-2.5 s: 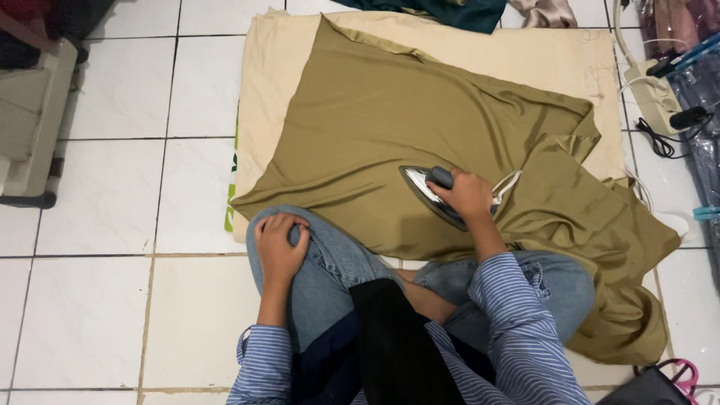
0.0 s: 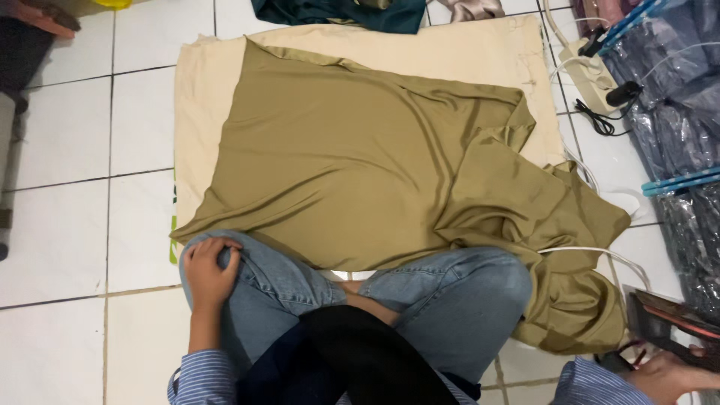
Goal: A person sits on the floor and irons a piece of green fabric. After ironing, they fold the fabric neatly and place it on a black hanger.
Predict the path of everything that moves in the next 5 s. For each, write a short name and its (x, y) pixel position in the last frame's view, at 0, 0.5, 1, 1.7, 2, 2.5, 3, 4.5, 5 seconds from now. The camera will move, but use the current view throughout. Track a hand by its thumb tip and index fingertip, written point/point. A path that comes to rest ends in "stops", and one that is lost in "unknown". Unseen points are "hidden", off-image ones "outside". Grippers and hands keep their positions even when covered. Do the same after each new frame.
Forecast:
olive green satin fabric: (394, 174) (394, 174) (394, 174) (376, 166) (357, 160) (342, 178) (321, 182) (356, 189) (368, 190)
left hand: (235, 252)/(239, 250) (235, 252)/(238, 250) (200, 220)/(207, 217) (286, 195)/(286, 180) (377, 194)/(383, 161) (266, 182)/(274, 167) (335, 233)/(342, 210) (295, 257)/(290, 259) (270, 177)/(258, 180)
right hand: (701, 376)/(694, 357) (715, 383)/(707, 352) (676, 311)/(701, 312) (495, 150)/(500, 149) (371, 179)/(374, 170) (414, 225)/(411, 216) (341, 245)/(346, 223) (451, 227)/(452, 215) (402, 225)/(408, 227)

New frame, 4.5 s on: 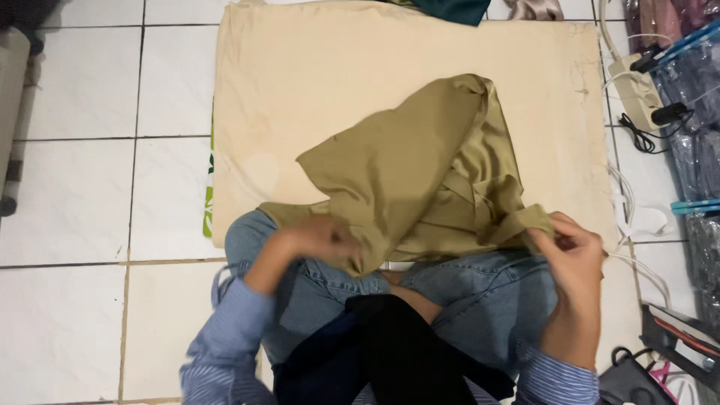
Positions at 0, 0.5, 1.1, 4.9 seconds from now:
olive green satin fabric: (416, 180) (411, 181) (452, 193) (436, 248)
left hand: (354, 243)/(344, 244) (313, 157)/(299, 159) (434, 213)/(431, 205) (248, 190)/(281, 172)
right hand: (531, 228)/(534, 216) (462, 220)/(466, 222) (428, 220)/(436, 214) unknown

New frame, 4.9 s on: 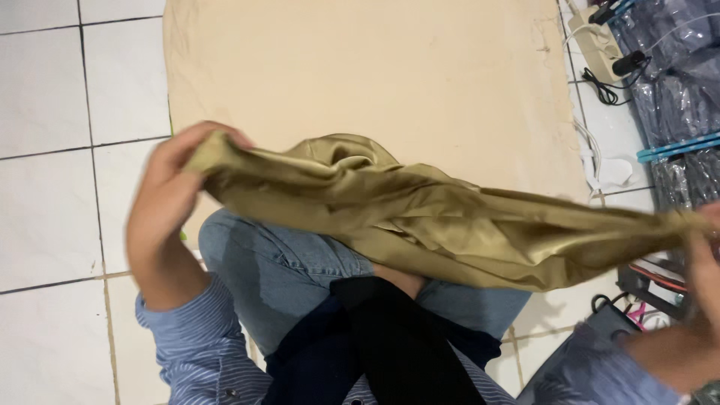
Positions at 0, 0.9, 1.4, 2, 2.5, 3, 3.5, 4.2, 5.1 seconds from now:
olive green satin fabric: (416, 214) (412, 30) (392, 136) (394, 186) (374, 165) (372, 150) (371, 143) (371, 149) (374, 149)
left hand: (210, 168)/(243, 147) (81, 25)/(103, 32) (58, 200)/(30, 182) (68, 195)/(48, 179) (169, 142)/(165, 132) (184, 143)/(183, 130) (181, 142)/(183, 132) (172, 132)/(179, 116) (189, 128)/(192, 134)

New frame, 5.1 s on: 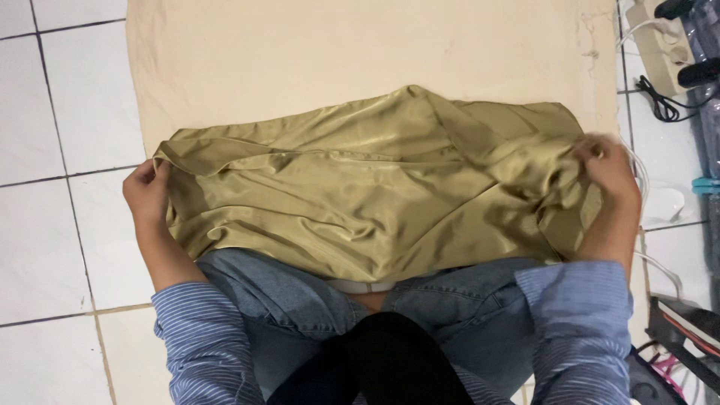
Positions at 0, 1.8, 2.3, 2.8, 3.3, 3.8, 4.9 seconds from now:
olive green satin fabric: (377, 186) (359, 56) (392, 149) (402, 166) (402, 161) (407, 175) (402, 183)
left hand: (166, 164)/(169, 171) outside (153, 241)/(154, 230) (172, 182)/(173, 183) (201, 129)/(197, 89) (205, 159)/(194, 158) (206, 201)/(199, 199)
right hand: (576, 148)/(577, 146) outside (648, 245)/(657, 227) (643, 198)/(649, 194) (590, 138)/(586, 101) (609, 152)/(597, 139) (609, 357)/(620, 363)

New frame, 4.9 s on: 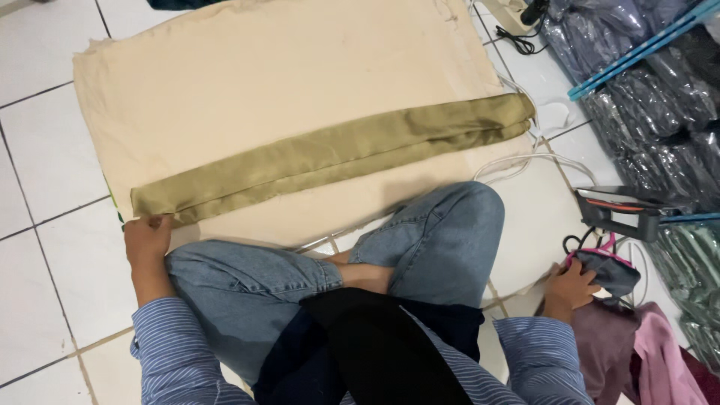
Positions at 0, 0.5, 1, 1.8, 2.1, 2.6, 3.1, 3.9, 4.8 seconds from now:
olive green satin fabric: (335, 154) (333, 156) (334, 156) (328, 153) (328, 153) (328, 153) (340, 151) (313, 153) (309, 155)
black ring hanger: hidden (563, 281) (563, 281) (539, 225) (442, 155) (383, 118) (369, 119) (364, 117) (382, 128)
pink hanger with dark gray scarf: (604, 270) (603, 289) (630, 292) (574, 270) stops
left hand: (168, 217)/(162, 221) (167, 216)/(163, 220) (169, 217)/(164, 219) (176, 197)/(172, 196) (312, 161)/(313, 143) (386, 147)/(384, 145) (363, 145)/(365, 141) (369, 146)/(368, 143) (390, 119)/(365, 133)
right hand: (563, 260)/(575, 264) (642, 296)/(662, 307) (602, 272)/(599, 266) (587, 233)/(598, 224) (494, 149)/(499, 141) (459, 110)/(470, 114) (494, 109)/(514, 130) (372, 137)/(372, 128) (378, 130)/(383, 132)

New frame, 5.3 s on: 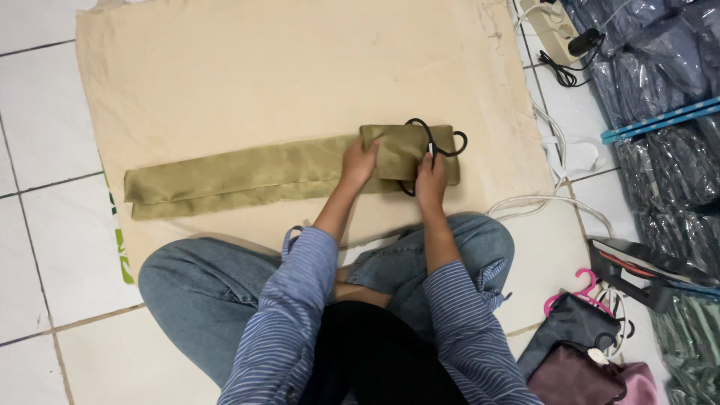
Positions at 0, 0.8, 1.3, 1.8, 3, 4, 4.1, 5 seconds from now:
olive green satin fabric: (326, 166) (258, 172) (253, 178) (254, 177) (300, 176) (297, 175) (297, 175) (318, 170)
black ring hanger: (424, 154) (363, 174) (365, 169) (364, 163) (423, 152) (421, 155) (419, 157) (436, 153)
left hand: (376, 138)/(367, 137) (149, 160)/(142, 157) (146, 174)/(142, 181) (162, 175)/(144, 185) (305, 172)/(291, 148) (326, 178)/(309, 150) (322, 175)/(299, 149) (232, 177)/(191, 170)
right hand: (430, 153)/(421, 163) (371, 177)/(374, 175) (371, 169)/(372, 173) (354, 165)/(365, 163) (431, 151)/(429, 152) (432, 153)/(426, 157) (431, 154)/(421, 156) (451, 151)/(437, 150)

